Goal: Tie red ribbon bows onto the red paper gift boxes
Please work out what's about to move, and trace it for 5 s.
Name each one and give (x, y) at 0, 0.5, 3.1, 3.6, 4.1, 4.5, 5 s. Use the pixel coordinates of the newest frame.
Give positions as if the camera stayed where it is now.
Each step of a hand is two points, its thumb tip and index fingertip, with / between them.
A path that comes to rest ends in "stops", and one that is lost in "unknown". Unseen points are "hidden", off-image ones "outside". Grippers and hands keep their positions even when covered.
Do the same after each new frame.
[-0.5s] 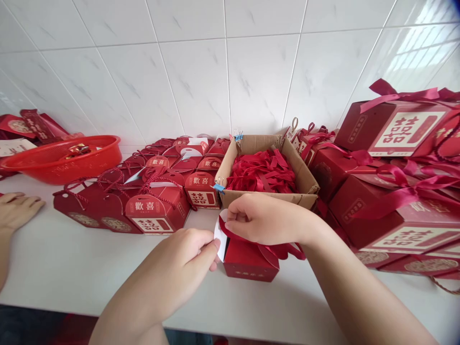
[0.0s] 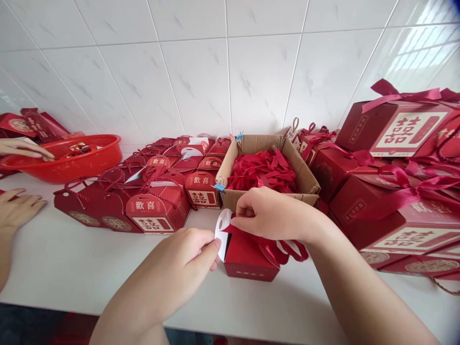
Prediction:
red paper gift box: (250, 256) (251, 256) (233, 258) stops
red satin ribbon: (269, 244) (269, 242) (223, 237) (221, 237) (214, 242) (225, 234) (271, 202)
right hand: (239, 222)/(248, 229) (235, 214)/(250, 223) (293, 227)/(277, 238) (283, 190)/(267, 196) (270, 181)/(278, 190) (295, 130)/(286, 145) (332, 109)/(322, 123)

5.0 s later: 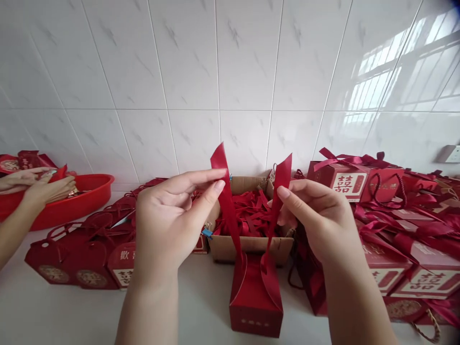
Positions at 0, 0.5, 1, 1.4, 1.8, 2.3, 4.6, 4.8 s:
red paper gift box: (256, 297) (256, 297) (256, 297) (256, 297) (256, 297) (256, 297) (246, 326) (249, 337)
red satin ribbon: (244, 259) (233, 262) (233, 262) (231, 263) (236, 264) (246, 240) (244, 287) (246, 297)
left hand: (222, 184)/(223, 174) (214, 182)/(216, 171) (218, 183)/(218, 169) (222, 183)/(223, 171) (231, 188)/(231, 172) (257, 203)/(252, 189) unknown
right hand: (278, 193)/(277, 197) (280, 190)/(282, 199) (282, 192)/(286, 199) (282, 190)/(282, 193) (284, 189)/(283, 193) (264, 204)/(260, 206) (355, 332)/(340, 315) (300, 325)/(291, 313)

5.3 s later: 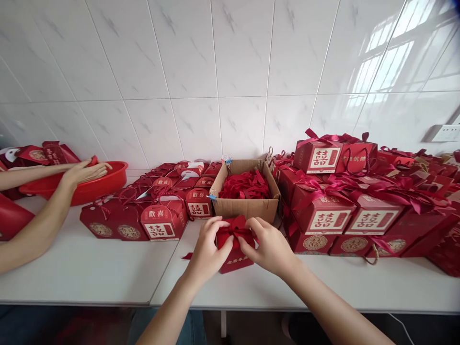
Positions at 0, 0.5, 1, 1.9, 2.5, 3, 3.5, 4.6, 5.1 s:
red paper gift box: (235, 248) (239, 255) (248, 268) (252, 272) (252, 272) (252, 272) (252, 272) (255, 278) (254, 280)
red satin ribbon: (234, 231) (240, 240) (249, 253) (252, 252) (262, 246) (260, 242) (254, 250) (249, 246) (255, 245)
left hand: (231, 236)/(230, 226) (237, 248)/(225, 228) (238, 249)/(229, 260) (232, 247)/(231, 244) (267, 248)/(264, 247) (253, 239)/(256, 240) (236, 243)/(233, 241) (241, 243)/(249, 247) (249, 226)/(247, 229)
right hand: (243, 238)/(246, 234) (247, 243)/(260, 252) (262, 248)/(279, 272) (280, 254)/(276, 257) (280, 234)/(284, 261) (276, 255)/(273, 255) (258, 249)/(256, 255) (257, 253)/(246, 256) (253, 253)/(254, 266)

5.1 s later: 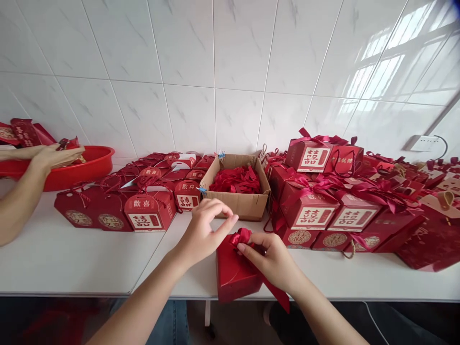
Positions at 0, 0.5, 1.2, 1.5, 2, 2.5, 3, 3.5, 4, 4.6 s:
red paper gift box: (238, 270) (234, 270) (233, 273) (231, 274) (237, 266) (230, 262) (231, 265) stops
red satin ribbon: (241, 238) (238, 239) (239, 237) (238, 238) (240, 237) (239, 233) (239, 241) (239, 246) stops
left hand: (236, 219)/(235, 222) (231, 242)/(228, 246) (230, 249)/(232, 249) (226, 245)/(234, 249) (234, 238)/(234, 243) (229, 231)/(228, 222) (231, 242)/(231, 245) (233, 243)/(233, 247) (229, 239)/(230, 244) (236, 242)/(232, 249)
right hand: (238, 245)/(239, 258) (239, 241)/(240, 248) (240, 244)/(238, 241) (240, 252)/(233, 247) (242, 240)/(240, 247) (239, 241)/(232, 245) (250, 243)/(247, 245) (243, 237)/(239, 220) (248, 247)/(229, 254) (249, 250)/(230, 259)

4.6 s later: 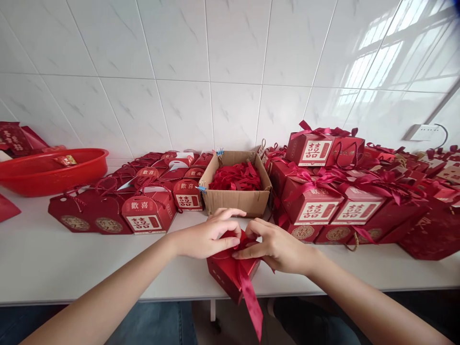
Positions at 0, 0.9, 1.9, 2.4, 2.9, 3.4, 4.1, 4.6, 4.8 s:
red paper gift box: (234, 268) (241, 265) (241, 265) (244, 267) stops
red satin ribbon: (241, 249) (243, 242) (245, 244) (248, 246) (248, 244) (249, 244) (249, 248) (246, 250) (245, 248)
left hand: (239, 242)/(235, 249) (245, 233)/(230, 242) (246, 241)/(234, 246) (247, 242)/(231, 248) (246, 238)/(242, 244) (247, 239)/(234, 245) (248, 244)/(233, 248) (229, 223)/(228, 247) (228, 225)/(228, 249)
right hand: (252, 249)/(233, 259) (254, 243)/(246, 243) (255, 228)/(260, 224) (256, 224)/(265, 222) (257, 222)/(263, 236) (253, 222)/(265, 236) (254, 220)/(261, 233) (268, 219)/(265, 231) (255, 235)/(252, 237)

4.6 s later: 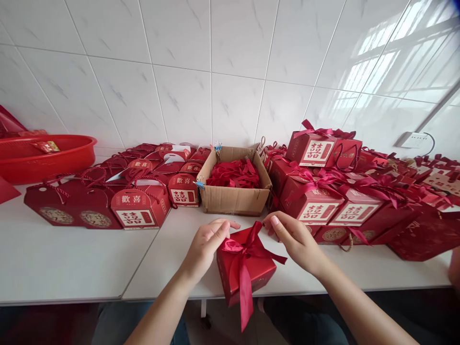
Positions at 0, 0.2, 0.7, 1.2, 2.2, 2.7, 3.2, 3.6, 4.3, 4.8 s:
red paper gift box: (246, 268) (246, 268) (244, 269) (245, 269) (247, 264) (347, 263) (361, 189) (367, 158) (363, 163) (363, 163)
red satin ribbon: (246, 250) (245, 248) (239, 248) (240, 249) (246, 252) (376, 240) (370, 165) (368, 137) (365, 140) (365, 140)
left hand: (229, 221)/(227, 247) (227, 223)/(227, 248) (233, 229)/(230, 246) (233, 228)/(231, 245) (218, 228)/(234, 240) (221, 226)/(234, 235) (227, 230)/(238, 241) (229, 233)/(239, 243) (229, 234)/(239, 239) (159, 206)/(118, 195)
right hand: (269, 218)/(265, 230) (256, 235)/(252, 236) (241, 250)/(245, 253) (242, 251)/(245, 254) (227, 301)/(273, 267) (309, 291)/(387, 254) unknown

